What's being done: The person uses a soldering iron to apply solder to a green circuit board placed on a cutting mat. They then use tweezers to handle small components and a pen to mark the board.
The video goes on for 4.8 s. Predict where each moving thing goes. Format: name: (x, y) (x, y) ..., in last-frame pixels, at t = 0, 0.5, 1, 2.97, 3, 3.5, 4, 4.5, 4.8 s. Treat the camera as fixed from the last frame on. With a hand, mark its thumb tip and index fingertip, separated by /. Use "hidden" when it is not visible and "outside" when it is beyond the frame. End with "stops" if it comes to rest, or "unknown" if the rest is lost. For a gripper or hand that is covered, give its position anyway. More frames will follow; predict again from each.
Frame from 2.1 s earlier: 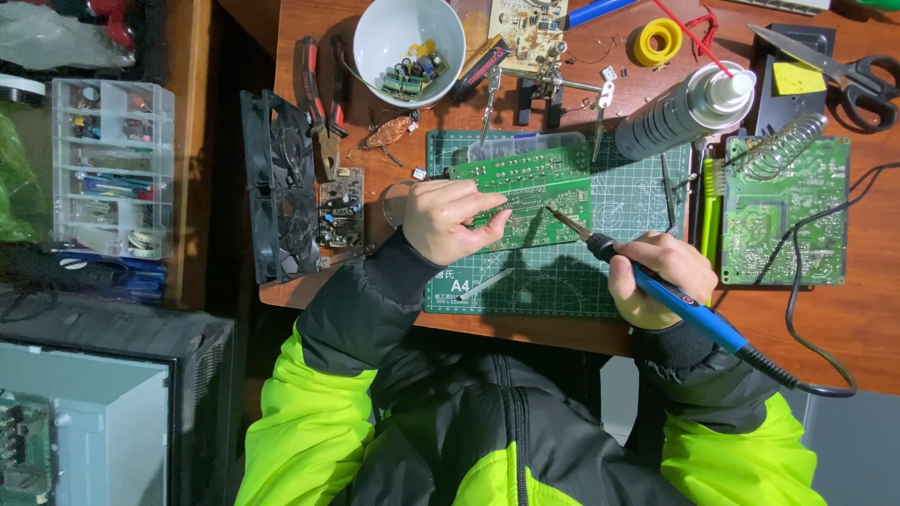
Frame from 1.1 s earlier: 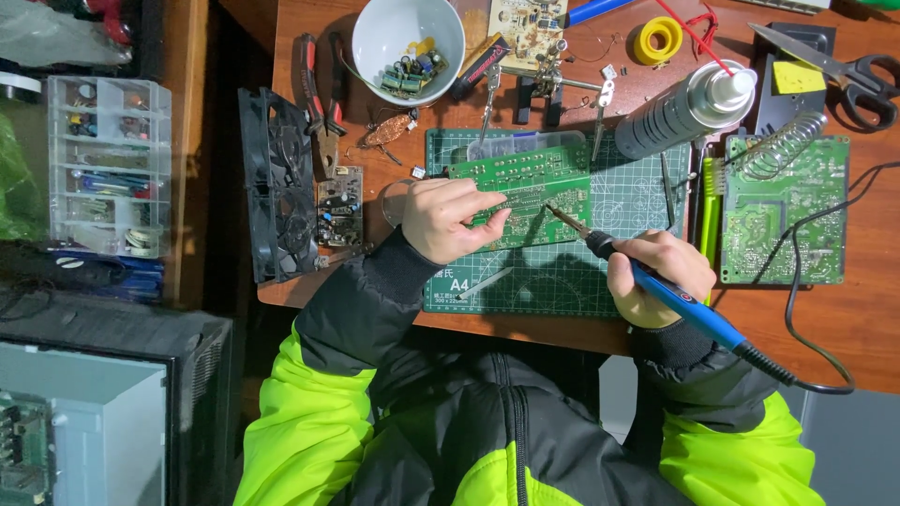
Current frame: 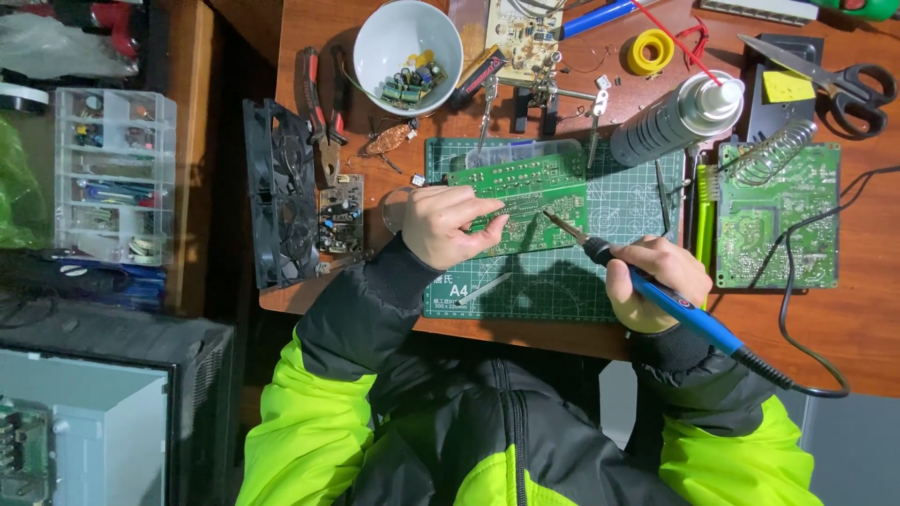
blue soldering iron: (657, 291) (656, 292) (654, 291) (659, 292) (659, 292) (658, 292) (659, 294) (695, 303) (703, 325)
thin metal tweezers: (494, 215) (493, 214) (492, 213) (492, 210) (492, 210) (492, 210) (493, 210) (494, 215) (512, 276)
left hand: (503, 215)/(501, 209) (504, 216)/(501, 211) (503, 216)/(501, 209) (501, 213)/(500, 207) (502, 213)/(499, 206) (501, 213)/(499, 204) (500, 211)/(498, 205) (502, 218)/(500, 213) (523, 273)/(520, 269)
right hand: (616, 255)/(609, 253) (616, 256)/(610, 254) (612, 252)/(608, 252) (614, 255)/(610, 253) (614, 254)/(609, 253) (618, 255)/(612, 254) (614, 254)/(607, 252) (679, 282)/(679, 265) (678, 298)/(674, 280)

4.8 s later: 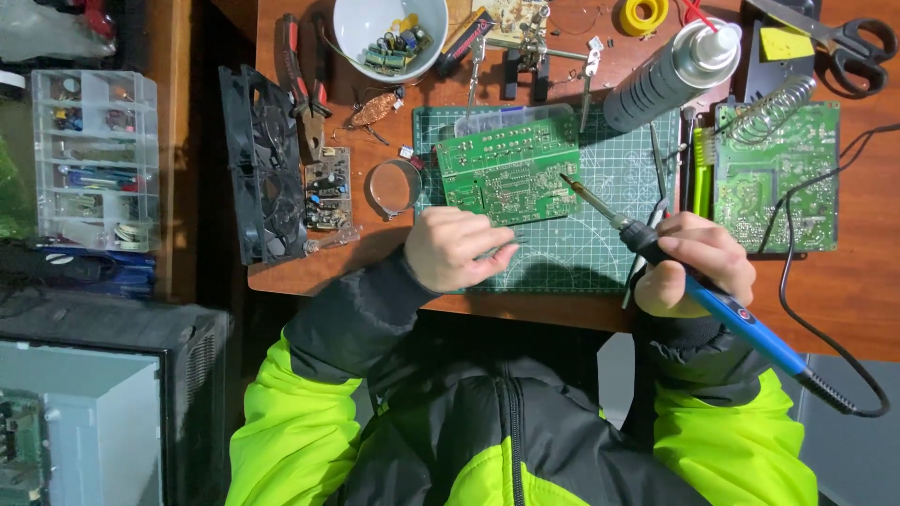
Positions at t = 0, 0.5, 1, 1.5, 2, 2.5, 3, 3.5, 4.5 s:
blue soldering iron: (697, 287) (679, 278) (690, 277) (691, 273) (676, 262) (681, 269) (679, 262) (663, 254) (645, 252)
thin metal tweezers: (503, 247) (522, 249) (520, 248) (480, 208) (481, 191) stops
left hand: (515, 243)/(511, 240) (535, 249)/(514, 252) (523, 240)/(519, 245) (493, 206)/(488, 198) (495, 192)/(489, 182) stops
right hand: (672, 260)/(668, 243) (650, 253)/(649, 237) (661, 250)/(657, 234) (663, 248)/(661, 233) (647, 235)/(646, 225) (650, 243)/(648, 232) (647, 230)/(648, 224) (621, 223)/(621, 220) (604, 218)/(599, 220)

